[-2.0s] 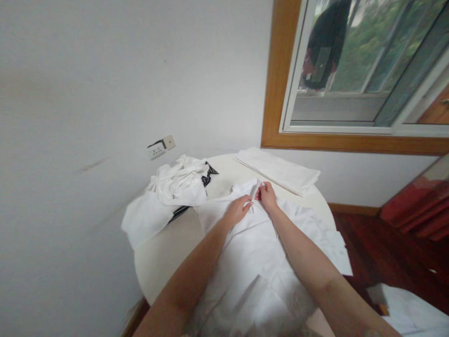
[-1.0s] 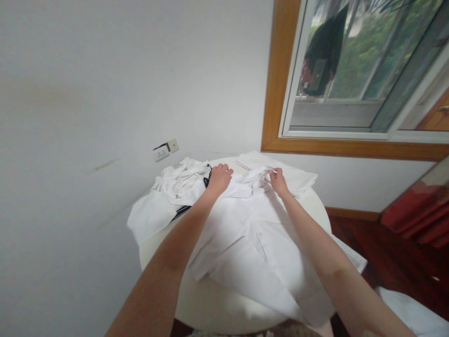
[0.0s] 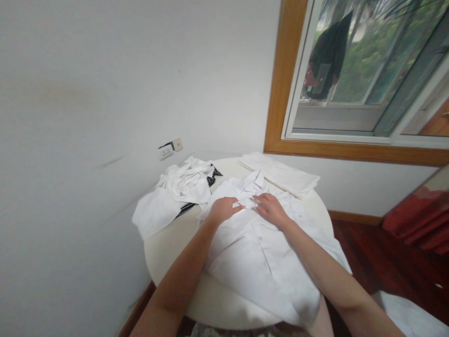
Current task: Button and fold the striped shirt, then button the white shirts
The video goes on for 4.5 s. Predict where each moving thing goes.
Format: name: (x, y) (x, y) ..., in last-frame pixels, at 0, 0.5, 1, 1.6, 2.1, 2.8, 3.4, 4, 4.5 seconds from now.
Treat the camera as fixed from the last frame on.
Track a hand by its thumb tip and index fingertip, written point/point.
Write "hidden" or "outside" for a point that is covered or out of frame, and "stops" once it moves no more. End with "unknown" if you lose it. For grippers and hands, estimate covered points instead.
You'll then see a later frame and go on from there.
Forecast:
left hand: (244, 207)/(238, 205) (241, 202)/(242, 194) (239, 201)/(236, 202) (175, 180)/(176, 181) (240, 200)/(248, 191) (241, 199)/(244, 197) (245, 197)/(244, 197) stops
right hand: (257, 207)/(253, 197) (269, 196)/(267, 196) (281, 191)/(280, 181) (270, 202)/(270, 201) (255, 208)/(248, 201) (248, 196)/(245, 195) (250, 194)/(249, 194) stops

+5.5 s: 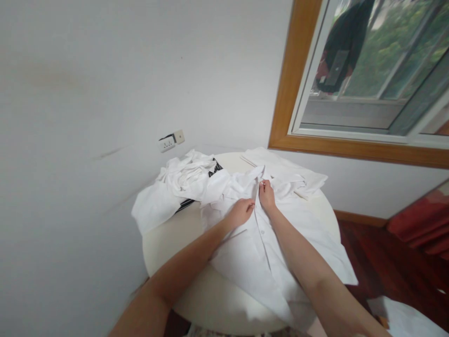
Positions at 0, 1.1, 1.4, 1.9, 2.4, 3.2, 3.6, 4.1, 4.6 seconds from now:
white button-up shirt: (263, 236) (263, 235) (264, 236) (266, 234) (266, 233) (264, 228) (260, 220) (267, 223) (260, 220)
left hand: (253, 206)/(256, 207) (251, 209)/(252, 210) (260, 221)/(262, 221) (253, 227)/(255, 224) (256, 227)/(254, 226) (240, 213)/(243, 210) (224, 199)/(229, 195) (258, 230)/(263, 224) (240, 220)/(234, 198)
right hand: (262, 183)/(260, 183) (265, 184)/(263, 183) (265, 182)/(263, 181) (266, 180)/(264, 180) (265, 180)/(263, 180) (253, 200)/(249, 196) (259, 239)/(251, 224) (274, 206)/(267, 195) (268, 213)/(276, 197)

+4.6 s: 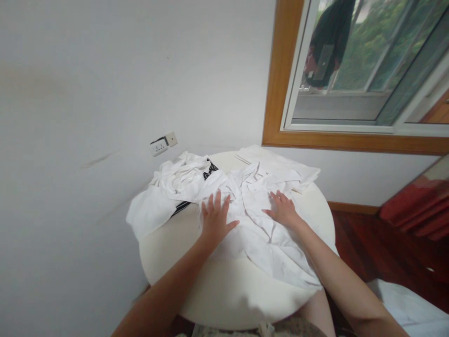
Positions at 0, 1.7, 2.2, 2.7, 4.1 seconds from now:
white button-up shirt: (257, 217) (260, 245) (147, 117) (181, 186) (177, 191)
left hand: (238, 219)/(230, 197) (242, 214)/(238, 200) (126, 111)/(89, 84) (184, 178)/(177, 171) (183, 206)/(184, 181)
right hand: (265, 210)/(272, 193) (255, 216)/(246, 211) (275, 193)/(270, 191) (266, 202)/(260, 202) (269, 173)/(268, 171)

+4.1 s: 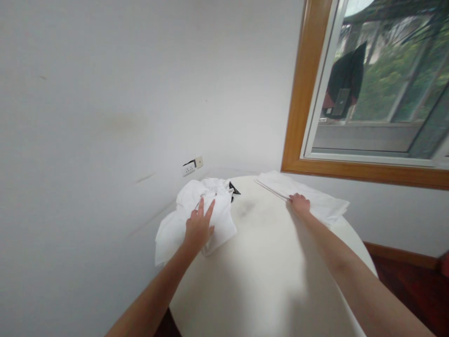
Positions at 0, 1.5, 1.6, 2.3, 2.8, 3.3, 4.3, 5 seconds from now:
white button-up shirt: (206, 211) (205, 203) (204, 203) (206, 201) (204, 204) (209, 205) stops
off-white button-up shirt: (302, 198) (287, 227) (286, 226) (286, 224) (288, 225) (305, 244) (289, 279) (292, 283)
left hand: (210, 226)/(213, 202) (200, 212)/(191, 199) (198, 214)/(192, 202) (201, 214)/(195, 195) (224, 216)/(226, 200) (253, 234)/(249, 211) (262, 247)/(267, 237) (271, 211)/(271, 212)
right hand: (292, 200)/(291, 198) (273, 210)/(276, 202) (272, 210)/(276, 203) (278, 207)/(276, 208) (282, 207)/(280, 207) (319, 306)/(315, 313) (327, 248)/(321, 237) (317, 253)/(310, 251)

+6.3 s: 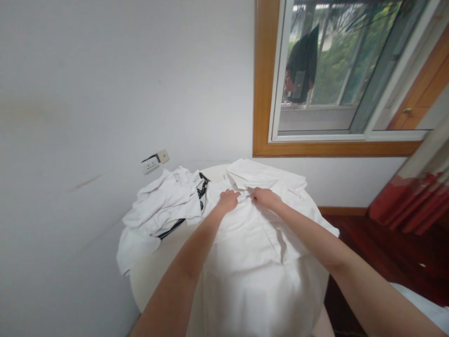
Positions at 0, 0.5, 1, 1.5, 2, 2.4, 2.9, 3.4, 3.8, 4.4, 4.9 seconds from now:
off-white button-up shirt: (258, 253) (258, 244) (260, 248) (263, 274) (259, 272) (256, 268) (252, 260) stops
left hand: (236, 198)/(239, 196) (188, 197)/(193, 196) (246, 210)/(243, 201) (245, 244)/(246, 229) (246, 243)/(243, 236) (237, 204)/(243, 195) (239, 205)/(246, 197) (241, 205)/(245, 201) (243, 205)/(244, 204) stops
right hand: (255, 197)/(255, 198) (305, 163)/(302, 164) (256, 208)/(251, 203) (269, 224)/(265, 216) (258, 199)/(255, 195) (249, 204)/(245, 198) (251, 202)/(247, 200) (252, 201)/(249, 201) (249, 203)/(246, 204) stops

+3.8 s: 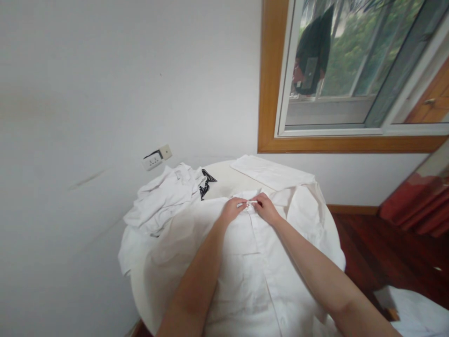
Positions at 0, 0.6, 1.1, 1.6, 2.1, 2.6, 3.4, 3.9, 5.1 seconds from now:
left hand: (247, 205)/(248, 203) (252, 206)/(247, 206) (250, 203)/(247, 205) (249, 204)/(247, 205) (248, 206)/(245, 205) (250, 204)/(250, 202) (251, 217)/(256, 215) (254, 220)/(256, 214) (255, 219)/(254, 220)
right hand: (254, 203)/(251, 203) (253, 205)/(249, 205) (253, 203)/(251, 203) (252, 204)/(250, 204) (248, 202)/(250, 208) (256, 195)/(257, 205) (264, 184)/(264, 194) stops

